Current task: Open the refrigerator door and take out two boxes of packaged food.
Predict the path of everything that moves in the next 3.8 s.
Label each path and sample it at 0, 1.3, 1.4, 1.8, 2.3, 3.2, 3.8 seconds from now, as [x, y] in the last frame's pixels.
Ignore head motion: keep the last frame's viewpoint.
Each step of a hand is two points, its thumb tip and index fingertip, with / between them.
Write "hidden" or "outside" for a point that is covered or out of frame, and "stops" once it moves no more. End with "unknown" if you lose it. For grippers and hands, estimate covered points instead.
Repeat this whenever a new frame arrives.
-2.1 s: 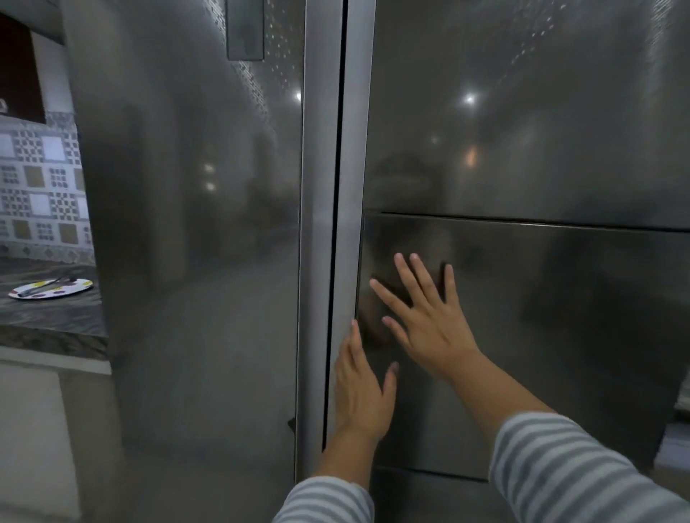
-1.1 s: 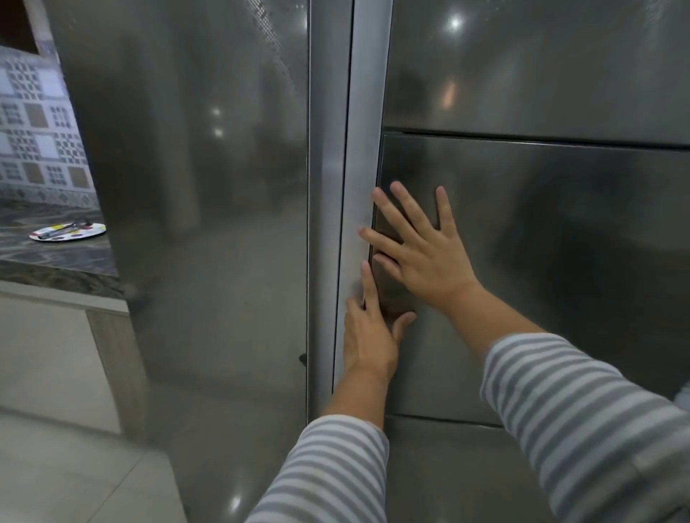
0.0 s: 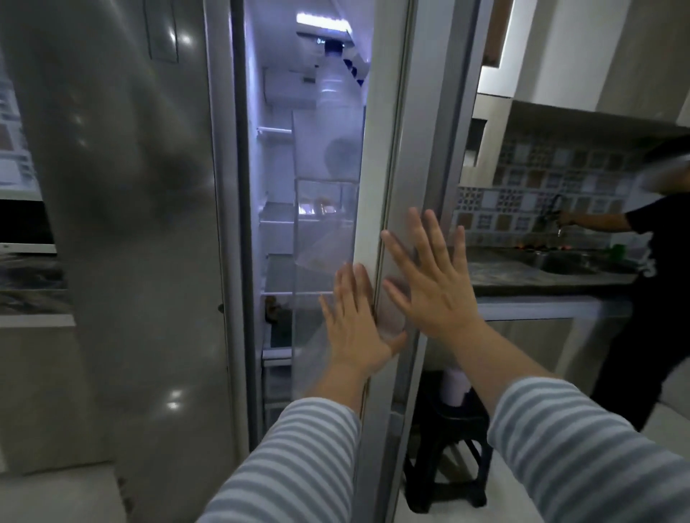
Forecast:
steel refrigerator right door: [388, 237] [451, 260] [448, 264] [448, 264] [448, 264] hidden hidden
left hand: [410, 326]/[353, 263] [355, 333]/[327, 284] [322, 326]/[303, 282] [264, 294]/[265, 282] [299, 257]/[299, 252] [314, 207]/[299, 194] [308, 208]/[291, 192]
right hand: [385, 276]/[389, 228] [414, 324]/[399, 300] [370, 319]/[359, 298] [302, 293]/[298, 283] [319, 261]/[319, 258] [315, 206]/[328, 194] [317, 211]/[333, 198]

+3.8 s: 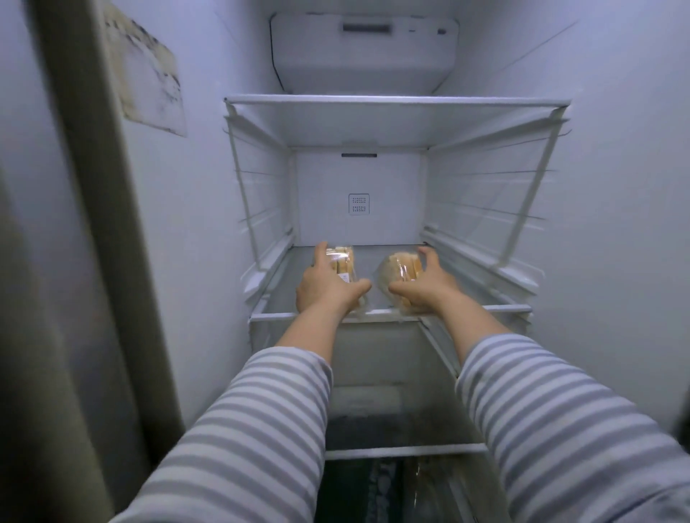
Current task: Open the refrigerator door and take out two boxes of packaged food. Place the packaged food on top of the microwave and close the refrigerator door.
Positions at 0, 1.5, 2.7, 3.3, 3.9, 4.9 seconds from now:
clear plastic sandwich box: [344, 275] hidden outside outside outside outside
clear plastic sandwich box: [403, 278] hidden outside outside outside outside
sandwich: [343, 270] hidden outside outside outside outside

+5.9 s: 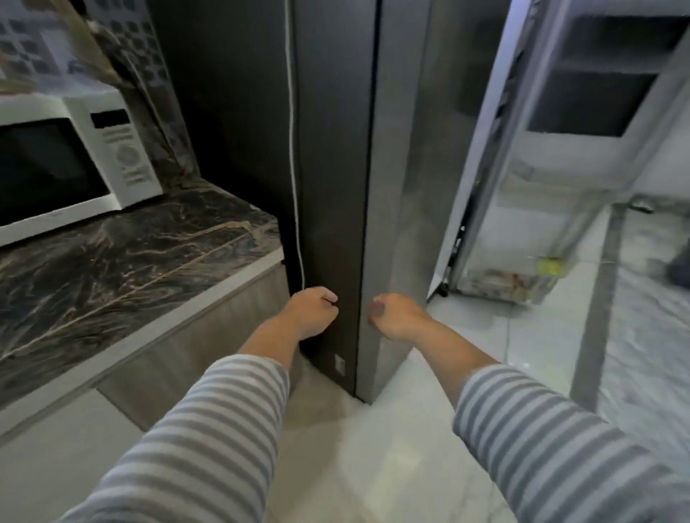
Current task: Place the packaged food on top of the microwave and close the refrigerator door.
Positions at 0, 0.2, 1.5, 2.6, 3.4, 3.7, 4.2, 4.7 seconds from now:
steel refrigerator right door: [577, 108] [577, 108] [577, 108] [585, 87] [608, 82] [621, 78] [640, 72] [619, 72]
left hand: [333, 306]/[337, 301] [425, 284]/[429, 294] [608, 157]/[608, 157] [681, 95]/[663, 90] outside/[683, 52] outside/[671, 56] [679, 96]/[682, 64] [684, 91]/[663, 74]
right hand: [368, 313]/[368, 305] [461, 303]/[458, 293] [645, 163]/[641, 164] [687, 71]/outside outside outside outside outside

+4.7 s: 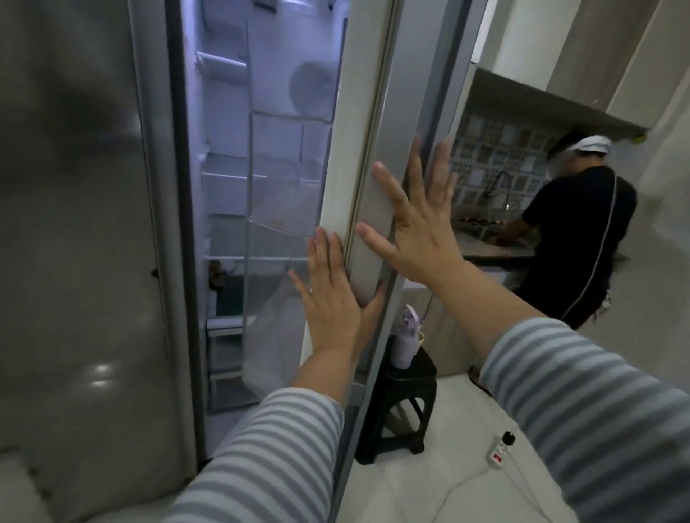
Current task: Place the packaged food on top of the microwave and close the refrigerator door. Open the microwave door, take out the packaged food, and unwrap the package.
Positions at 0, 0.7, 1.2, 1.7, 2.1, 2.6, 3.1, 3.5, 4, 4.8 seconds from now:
steel refrigerator right door: [350, 221] [315, 191] [293, 176] [281, 171] [276, 172] [232, 212] hidden hidden hidden hidden
left hand: [385, 279]/[330, 234] [282, 283]/[252, 237] [225, 246]/[203, 209] [239, 244]/[205, 204] [223, 248]/[200, 205] [37, 279]/[54, 270] outside outside outside outside
right hand: [357, 220]/[375, 153] [254, 203]/[255, 156] [223, 207]/[206, 182] [220, 200]/[203, 176] [218, 201]/[201, 175] [95, 270]/[88, 275] outside outside outside outside

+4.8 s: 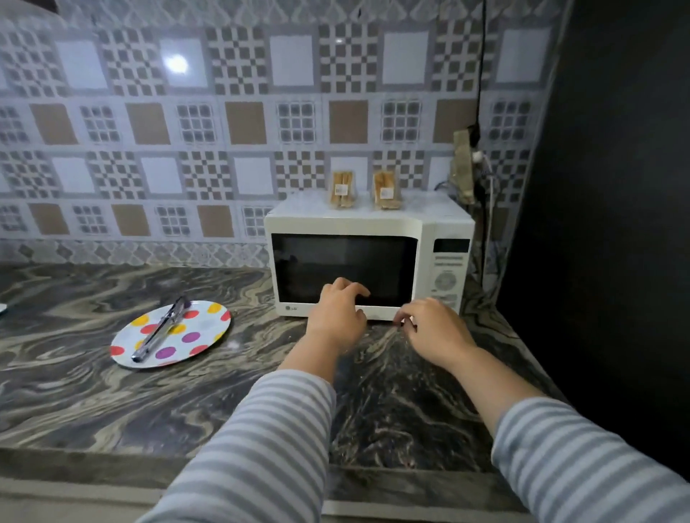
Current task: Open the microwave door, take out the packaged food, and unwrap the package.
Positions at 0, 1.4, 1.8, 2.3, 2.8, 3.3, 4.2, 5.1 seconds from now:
white microwave door with dark window: [343, 267] [335, 273] [334, 280] [323, 291] [293, 318] [223, 308] stops
clear plastic sandwich box: [342, 190] [342, 190] [342, 190] [342, 190] [342, 190] [342, 190] [350, 189] [352, 208]
clear plastic sandwich box: [386, 191] [386, 191] [386, 191] [386, 191] [386, 191] [386, 191] [383, 191] [396, 206]
sandwich: [342, 189] [342, 189] [342, 189] [342, 189] [342, 189] [342, 189] [348, 182] [354, 204]
left hand: [359, 307]/[366, 291] [440, 245]/[413, 209] [439, 255]/[412, 220] [413, 286]/[366, 228] [286, 327]/[270, 254] [296, 259]/[294, 258] [354, 184]/[343, 169] [365, 217]/[344, 187]
right hand: [406, 317]/[393, 320] [439, 231]/[438, 207] [442, 229]/[438, 208] [395, 245]/[391, 234] [267, 287]/[281, 266] [318, 303]/[321, 309] [380, 185]/[392, 167] [385, 217]/[397, 183]

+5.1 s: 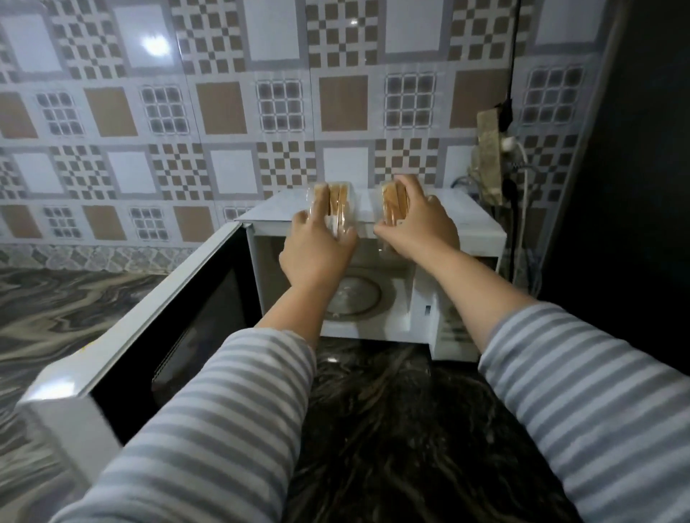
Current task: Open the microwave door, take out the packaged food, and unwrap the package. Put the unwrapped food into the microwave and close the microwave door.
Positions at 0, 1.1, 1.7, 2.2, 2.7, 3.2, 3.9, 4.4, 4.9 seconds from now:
clear plastic sandwich box: [335, 210] [370, 442] [365, 441] [360, 445] [361, 444] [362, 434] [311, 363] [305, 390] [306, 386]
clear plastic sandwich box: [395, 208] [470, 441] stops
sandwich: [337, 206] [369, 441] [364, 441] [359, 446] [360, 444] [365, 453] [321, 390] [352, 402] [368, 355]
left hand: [351, 225]/[323, 183] [363, 457]/[335, 408] [371, 501]/[333, 421] [370, 497]/[329, 422] [368, 496]/[334, 421] [356, 458]/[329, 402] [293, 358]/[306, 341] [282, 375]/[295, 355] [307, 414]/[304, 417]
right hand: [379, 223]/[397, 176] [424, 469]/[414, 436] [383, 489]/[376, 490] [380, 491]/[376, 490] [381, 487]/[376, 489] [397, 434]/[383, 411] [304, 401]/[327, 389] [342, 409]/[353, 412] [355, 355]/[371, 361]

